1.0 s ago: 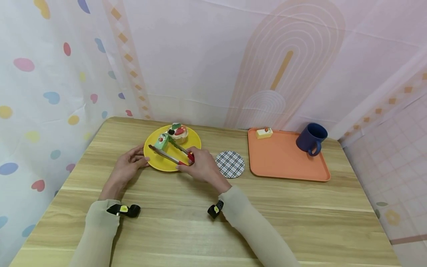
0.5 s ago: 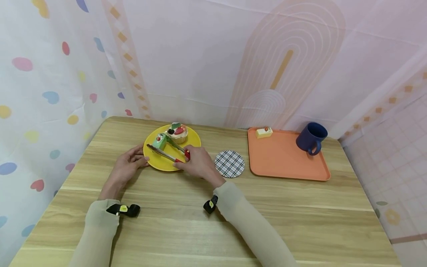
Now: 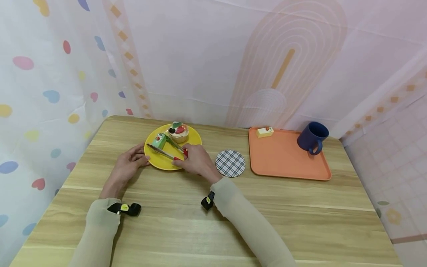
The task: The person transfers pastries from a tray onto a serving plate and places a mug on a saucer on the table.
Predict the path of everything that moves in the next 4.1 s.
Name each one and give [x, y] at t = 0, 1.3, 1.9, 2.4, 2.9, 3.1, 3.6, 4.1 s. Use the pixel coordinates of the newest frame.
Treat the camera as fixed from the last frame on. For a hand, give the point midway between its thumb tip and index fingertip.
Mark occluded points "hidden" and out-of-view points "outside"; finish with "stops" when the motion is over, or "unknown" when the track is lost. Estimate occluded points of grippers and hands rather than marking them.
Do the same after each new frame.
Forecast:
red-handled metal tongs: [177, 153] [177, 153] [181, 154] [186, 155] [195, 155] [199, 155] [210, 153] [223, 149]
right hand: [169, 159] [169, 157] [173, 157] [177, 158] [185, 157] [188, 156] [200, 154] [213, 150]

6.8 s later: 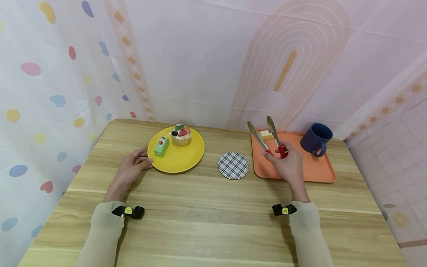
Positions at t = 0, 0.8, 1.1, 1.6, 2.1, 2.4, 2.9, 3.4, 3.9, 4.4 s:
red-handled metal tongs: [273, 148] [280, 149] [281, 150] [281, 151] [280, 153] [280, 153] stops
right hand: [260, 147] [268, 148] [268, 149] [269, 152] [268, 154] stops

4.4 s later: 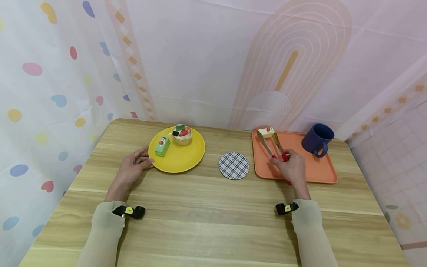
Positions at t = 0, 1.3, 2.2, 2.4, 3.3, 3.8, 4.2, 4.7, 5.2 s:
red-handled metal tongs: [278, 154] [269, 153] [258, 155] [256, 155] [241, 159] [234, 160] [228, 161] [222, 163] [215, 165]
yellow cake slice: [266, 132] [255, 130] [243, 130] [239, 131] [223, 135] [216, 137] [209, 138] [202, 141] [194, 143]
right hand: [267, 154] [256, 154] [245, 155] [243, 156] [229, 159] [222, 161] [216, 163] [210, 165] [203, 167]

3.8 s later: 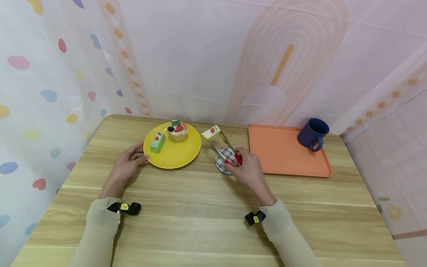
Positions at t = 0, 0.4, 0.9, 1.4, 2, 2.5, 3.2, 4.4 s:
red-handled metal tongs: [230, 156] [224, 157] [218, 159] [211, 161] [203, 163] [199, 164] [196, 163] [200, 163]
yellow cake slice: [211, 133] [204, 134] [197, 137] [189, 139] [181, 144] [177, 146] stops
right hand: [218, 157] [212, 159] [206, 161] [199, 163] [193, 165] [187, 166] [185, 167] [188, 165]

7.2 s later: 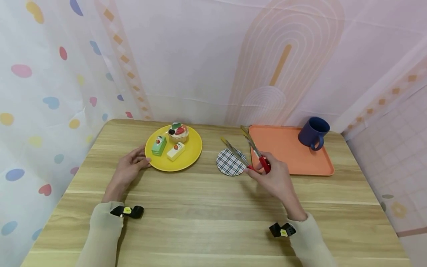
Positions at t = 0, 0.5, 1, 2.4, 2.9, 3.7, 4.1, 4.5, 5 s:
red-handled metal tongs: [254, 162] [263, 161] [274, 163] [295, 168] [304, 172] [309, 180] [307, 182] [305, 185] [305, 186]
right hand: [241, 162] [250, 162] [260, 163] [281, 167] [290, 170] [295, 179] [292, 182] [293, 185] [291, 189]

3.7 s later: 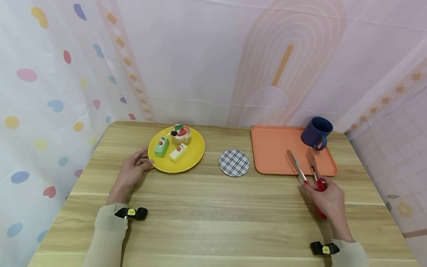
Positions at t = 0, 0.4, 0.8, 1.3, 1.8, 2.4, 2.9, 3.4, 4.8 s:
left hand: [142, 152] [142, 152] [141, 152] [142, 152] [142, 152] [140, 149] [145, 147] [162, 151] [204, 161]
right hand: [298, 179] [295, 183] [297, 185] [294, 189] [295, 186] [299, 180] [306, 173] [313, 163] [318, 143]

